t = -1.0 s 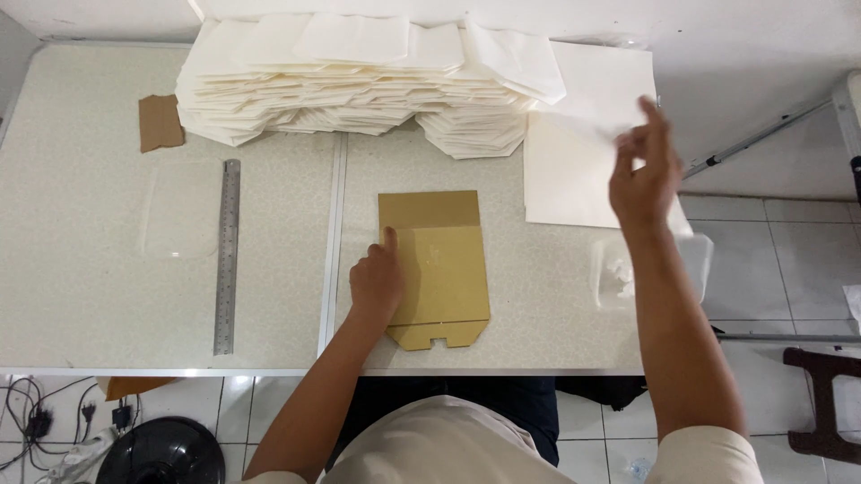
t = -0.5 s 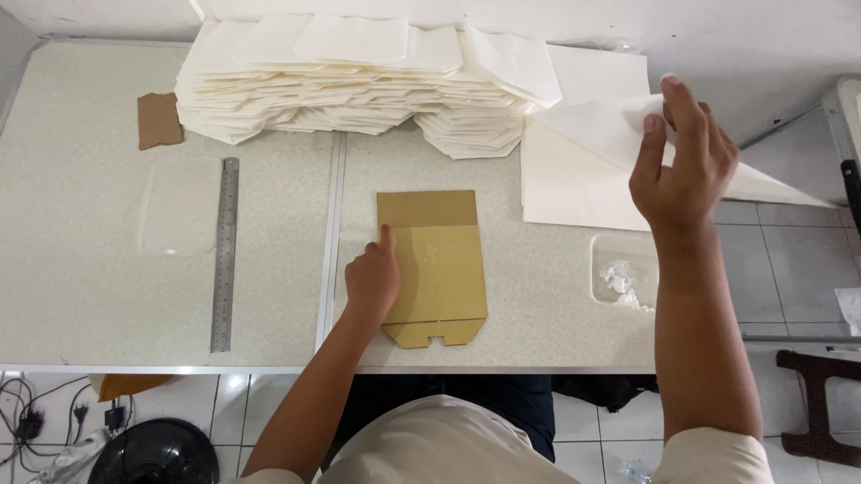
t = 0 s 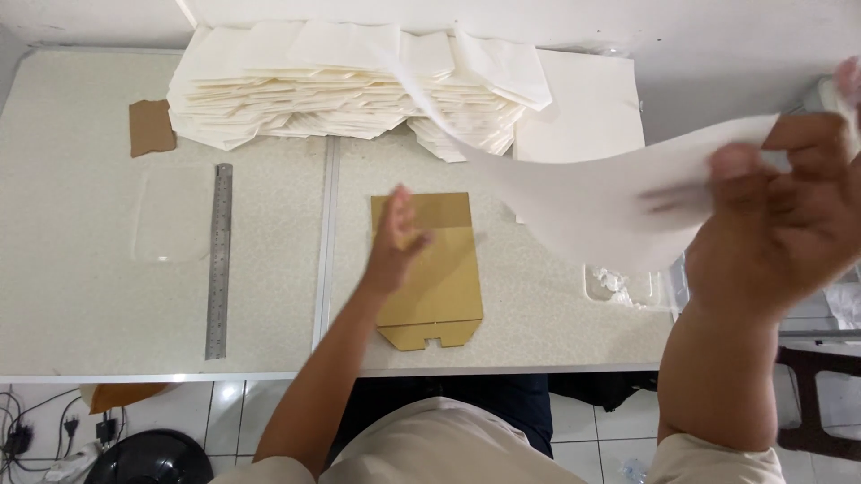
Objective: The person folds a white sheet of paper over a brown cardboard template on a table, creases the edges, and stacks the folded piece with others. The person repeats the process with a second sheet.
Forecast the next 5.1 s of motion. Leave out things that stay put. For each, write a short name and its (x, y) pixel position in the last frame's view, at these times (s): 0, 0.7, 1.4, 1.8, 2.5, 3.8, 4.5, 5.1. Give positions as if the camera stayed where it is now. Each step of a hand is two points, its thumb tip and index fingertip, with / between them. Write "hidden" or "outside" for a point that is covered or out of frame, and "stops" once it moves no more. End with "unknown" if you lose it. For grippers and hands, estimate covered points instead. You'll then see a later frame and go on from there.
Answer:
white sheet of paper: (592, 195) (479, 264) (423, 274) (416, 262) (412, 251) (434, 275) stops
brown cardboard template: (426, 269) (426, 269) (426, 269) (426, 269) (500, 197) (431, 238) stops
left hand: (428, 232)/(401, 186) (370, 211)/(361, 186) (351, 244)/(350, 223) (342, 239)/(341, 219) (316, 237)/(315, 217) (395, 246)/(380, 213) (386, 257)/(380, 220) (403, 325)/(382, 234)
right hand: (735, 131)/(837, 91) (620, 138)/(650, 103) (486, 224)/(521, 196) (516, 200)/(518, 196) (537, 210)/(611, 161) (480, 227)/(506, 177) (483, 272)/(492, 224) (480, 278)/(491, 225)

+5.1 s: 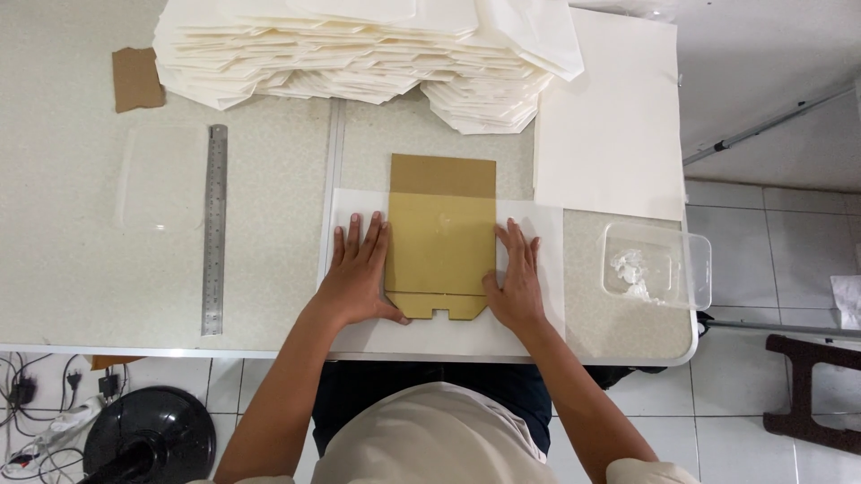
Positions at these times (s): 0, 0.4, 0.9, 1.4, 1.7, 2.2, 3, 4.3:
left hand: (408, 326)/(389, 226) (409, 324)/(390, 226) (406, 325)/(387, 226) (404, 326)/(387, 226) (404, 326)/(387, 226) (377, 241)/(343, 185) (394, 257)/(388, 267) (441, 271)/(436, 257)
right hand: (493, 277)/(509, 221) (495, 277)/(509, 223) (497, 276)/(507, 225) (496, 275)/(510, 226) (495, 276)/(501, 232) (489, 279)/(497, 226) (488, 279)/(496, 226) (448, 325)/(464, 240)

